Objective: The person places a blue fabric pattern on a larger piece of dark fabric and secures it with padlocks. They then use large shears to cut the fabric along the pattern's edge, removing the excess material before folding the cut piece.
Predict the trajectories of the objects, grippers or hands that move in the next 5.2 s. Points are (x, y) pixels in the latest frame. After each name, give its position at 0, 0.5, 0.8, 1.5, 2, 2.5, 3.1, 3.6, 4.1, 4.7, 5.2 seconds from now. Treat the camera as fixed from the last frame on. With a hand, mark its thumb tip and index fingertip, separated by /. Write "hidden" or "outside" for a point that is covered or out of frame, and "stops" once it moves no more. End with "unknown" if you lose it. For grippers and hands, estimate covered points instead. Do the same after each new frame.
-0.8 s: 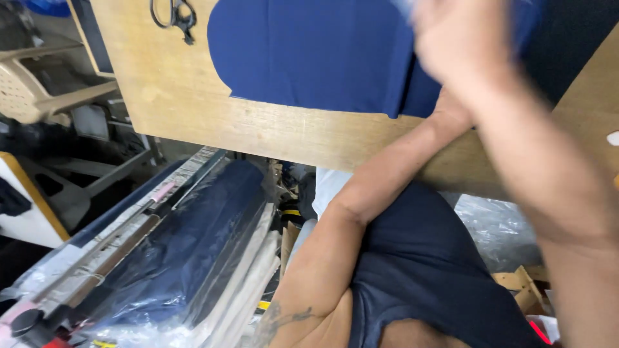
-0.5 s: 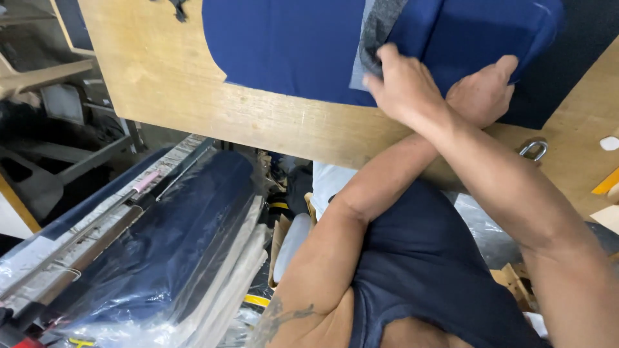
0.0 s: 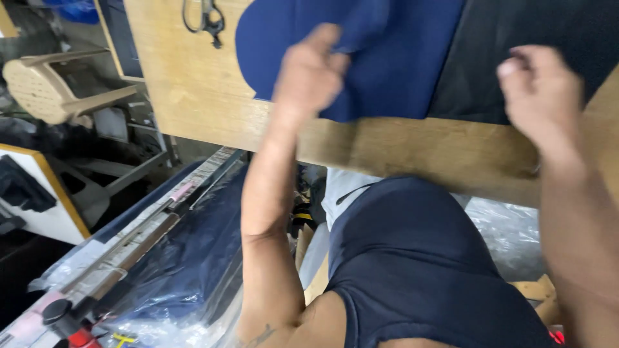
blue fabric pattern piece: (353, 58) (339, 56) (296, 53) (293, 55) (215, 94) (153, 84) (102, 46) (110, 33) (127, 22) stops
dark cut fabric piece: (508, 53) (508, 53) (508, 53) (508, 53) (508, 53) (508, 53) (508, 53) (508, 53) (508, 53) (394, 53) (389, 60)
left hand: (339, 59)/(343, 48) (263, 58)/(246, 35) (250, 89)/(239, 70) (240, 110)/(230, 94) (162, 127)/(164, 116) (115, 103)/(120, 104) (71, 57)/(81, 57) (90, 46)/(101, 52) (122, 89)/(117, 82) (243, 59)/(218, 37) (250, 55)/(247, 52)
right hand: (512, 63)/(516, 49) (388, 63)/(402, 62) (294, 63)/(302, 56) (280, 60)/(281, 50) (187, 111)/(186, 101) (119, 96)/(127, 95) (117, 70)/(125, 63) (118, 71)/(126, 64) (114, 77)/(118, 69) (501, 104)/(512, 102) unknown

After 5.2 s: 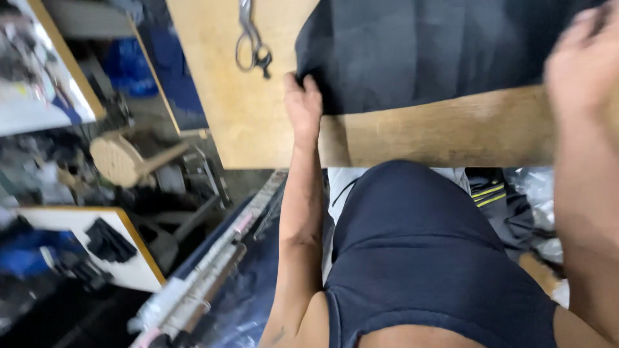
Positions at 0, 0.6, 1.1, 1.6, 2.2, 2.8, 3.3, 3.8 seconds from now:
dark cut fabric piece: (435, 53) (387, 59) (386, 39) (135, 128) (116, 209) (105, 254) stops
left hand: (307, 77)/(302, 76) (330, 76)/(321, 73) (395, 67)/(387, 52) (136, 152)/(137, 146) unknown

